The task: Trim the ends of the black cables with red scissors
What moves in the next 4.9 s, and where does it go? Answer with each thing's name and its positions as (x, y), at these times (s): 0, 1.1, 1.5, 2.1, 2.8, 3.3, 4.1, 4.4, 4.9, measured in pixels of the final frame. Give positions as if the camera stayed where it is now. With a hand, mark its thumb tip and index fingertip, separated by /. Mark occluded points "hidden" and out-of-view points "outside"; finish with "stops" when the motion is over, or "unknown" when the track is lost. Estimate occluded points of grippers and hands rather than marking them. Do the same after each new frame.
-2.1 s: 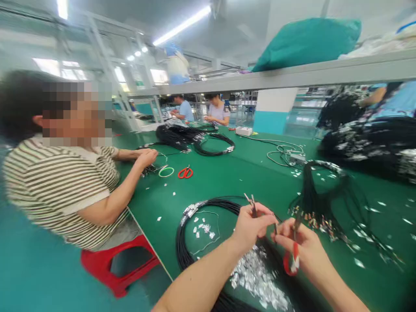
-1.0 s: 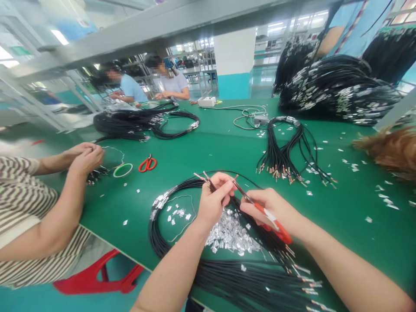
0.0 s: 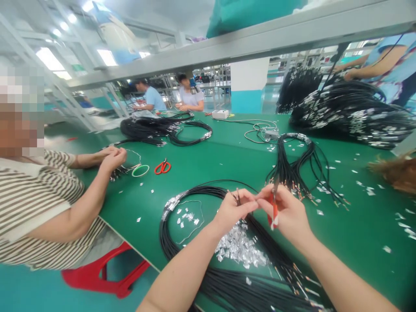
red scissors with white tape: (274, 206) (287, 198) (284, 199) (273, 199) (276, 198) (269, 206) (271, 202) (270, 203) (268, 212)
black cables with stripped ends: (239, 199) (250, 209) (248, 207) (243, 202) (242, 202) (243, 202) (245, 206) (235, 200) (230, 194)
left hand: (258, 203)/(255, 204) (264, 209)/(265, 212) (264, 210)/(266, 214) (260, 205)/(254, 207) (260, 204)/(258, 211) (261, 206)/(251, 207) (261, 204)/(258, 208) (254, 197)/(252, 200) (251, 194)/(249, 198)
right hand: (260, 199)/(263, 192) (271, 197)/(278, 192) (268, 199)/(274, 191) (259, 200)/(263, 187) (261, 198)/(268, 192) (258, 200)/(261, 193) (263, 200)/(267, 192) (261, 195)/(264, 193) (252, 207)/(258, 199)

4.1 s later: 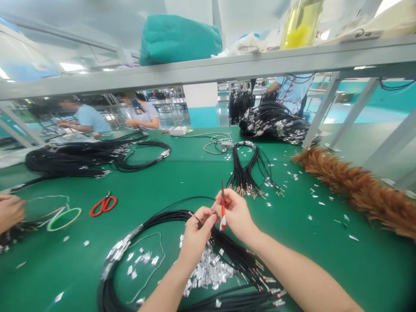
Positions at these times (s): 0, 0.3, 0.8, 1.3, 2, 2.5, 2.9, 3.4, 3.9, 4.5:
red scissors with white tape: (223, 209) (223, 211) (225, 219) (229, 214) (229, 217) (222, 221) (229, 213) (221, 226) (223, 222) (226, 230)
black cables with stripped ends: (201, 221) (191, 218) (186, 213) (187, 215) (198, 220) (199, 217) (191, 215) (187, 215) (187, 213) (180, 212)
left hand: (216, 213)/(215, 218) (209, 209)/(209, 212) (205, 207)/(205, 211) (206, 208)/(205, 210) (216, 215)/(216, 217) (217, 217)/(209, 220) (209, 211)/(207, 213) (205, 208)/(206, 204) (204, 206)/(205, 208) (197, 203)/(199, 207)
right hand: (216, 210)/(218, 201) (215, 205)/(218, 202) (210, 219)/(215, 209) (213, 211)/(216, 203) (218, 209)/(218, 206) (211, 213)/(214, 209) (214, 209)/(218, 206) (206, 220)/(211, 217) (210, 212)/(216, 210) (204, 224)/(214, 235)

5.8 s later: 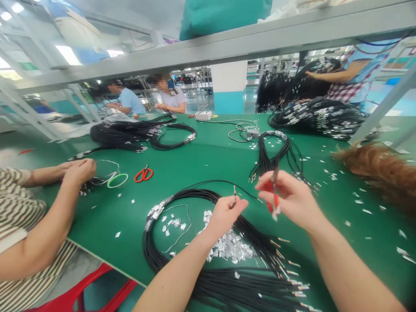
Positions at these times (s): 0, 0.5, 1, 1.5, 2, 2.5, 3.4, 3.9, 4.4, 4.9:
red scissors with white tape: (275, 194) (269, 202) (270, 194) (254, 194) (254, 197) (253, 203) (261, 201) (260, 201) (257, 204) (262, 197)
black cables with stripped ends: (235, 199) (245, 210) (249, 208) (241, 202) (237, 199) (225, 192) (234, 196) (238, 201) (236, 200) (237, 197)
left hand: (245, 199)/(235, 213) (256, 215)/(239, 220) (247, 203)/(248, 210) (247, 204)/(243, 207) (243, 199)/(241, 204) (229, 188)/(229, 190) (238, 197)/(235, 196) (243, 202)/(239, 202) (244, 201)/(235, 202) (237, 197)/(234, 199)
right hand: (262, 197)/(261, 190) (255, 196)/(255, 189) (255, 191)/(258, 186) (243, 195)/(245, 187) (243, 195)/(246, 188) (239, 203)/(245, 193) (243, 195)/(245, 188) (243, 194)/(246, 191) (241, 195)/(244, 191) (241, 193)/(248, 190)

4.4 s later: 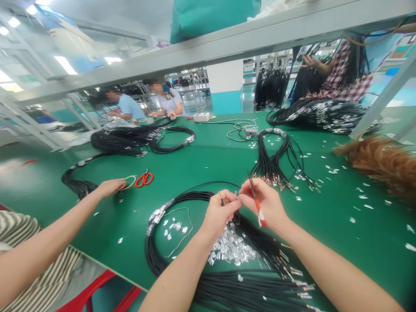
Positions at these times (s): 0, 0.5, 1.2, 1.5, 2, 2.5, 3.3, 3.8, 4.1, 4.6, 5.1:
red scissors with white tape: (257, 205) (261, 197) (248, 215) (250, 210) (252, 203) (254, 211) (263, 202) (290, 203) (269, 211) (264, 198) (262, 193)
black cables with stripped ends: (235, 201) (236, 198) (231, 201) (229, 197) (230, 192) (225, 194) (239, 201) (241, 189) (237, 197) (242, 198) (239, 197)
left hand: (243, 202)/(235, 203) (236, 198)/(233, 201) (232, 194)/(228, 192) (227, 191)/(228, 195) (229, 189)/(231, 193) (226, 188)/(227, 196) (240, 199)/(239, 207) (232, 202)/(231, 196) (248, 207)/(240, 207) (247, 206)/(243, 205) (243, 200)/(240, 202)
right hand: (240, 196)/(243, 192) (240, 194)/(247, 191) (230, 207)/(238, 205) (232, 202)/(241, 200) (235, 197)/(243, 195) (234, 209)/(247, 217) (241, 199)/(246, 191) (276, 192)/(275, 191) (245, 207)/(248, 186) (243, 194)/(248, 188) (244, 190)/(247, 180)

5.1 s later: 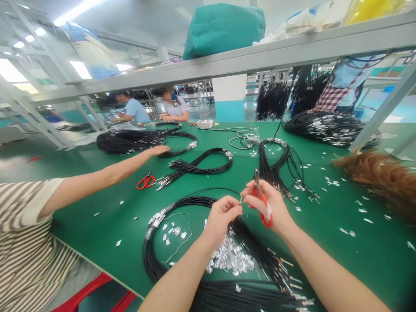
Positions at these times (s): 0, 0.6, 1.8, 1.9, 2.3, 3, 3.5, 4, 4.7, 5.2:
red scissors with white tape: (262, 200) (257, 206) (257, 203) (256, 207) (255, 209) (248, 212) (254, 210) (257, 205) (252, 211) (258, 209)
black cables with stripped ends: (239, 204) (238, 203) (239, 210) (238, 208) (239, 207) (230, 198) (227, 194) (238, 205) (236, 205) (230, 199)
left hand: (244, 207)/(241, 209) (242, 204)/(239, 207) (244, 210)/(241, 211) (244, 208)/(240, 210) (245, 209)/(240, 212) (233, 198)/(233, 202) (231, 198)/(229, 200) (243, 207)/(240, 210) (242, 209)/(237, 212) (233, 201)/(232, 203)
right hand: (245, 197)/(248, 187) (241, 200)/(245, 195) (241, 200)/(245, 192) (239, 202)/(243, 193) (241, 201)/(244, 197) (239, 207)/(242, 200) (245, 202)/(246, 201) (241, 200)/(245, 196) (240, 204)/(242, 200) (239, 209)/(245, 205)

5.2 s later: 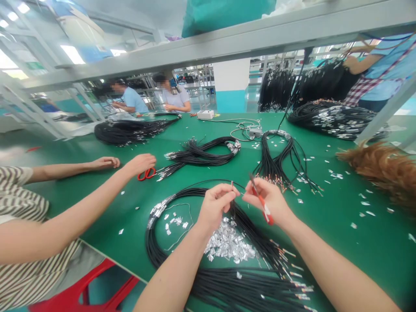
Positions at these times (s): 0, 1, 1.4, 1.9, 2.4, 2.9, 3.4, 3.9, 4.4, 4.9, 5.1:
red scissors with white tape: (262, 201) (253, 210) (256, 214) (255, 217) (261, 201) (261, 217) (265, 198) (257, 202) (260, 199) (260, 197) (255, 205)
black cables with stripped ends: (233, 191) (234, 198) (229, 190) (230, 189) (243, 197) (244, 201) (244, 198) (241, 196) (241, 197) (242, 196) (234, 189)
left hand: (236, 193)/(235, 195) (235, 191)/(237, 196) (228, 184)/(230, 190) (229, 187)/(230, 191) (245, 199)/(241, 195) (254, 210)/(246, 202) (250, 205)/(251, 209) (245, 199)/(242, 203) (245, 197)/(242, 204) (243, 198)/(242, 200) (235, 190)/(236, 192)
right hand: (242, 201)/(248, 197) (236, 204)/(244, 200) (238, 207)/(248, 216) (238, 201)/(242, 216) (250, 192)/(253, 184) (250, 201)/(247, 197) (247, 196)/(252, 187) (243, 193)/(249, 186) (243, 193)/(249, 188) (245, 190)/(252, 185) (242, 197)/(247, 191)

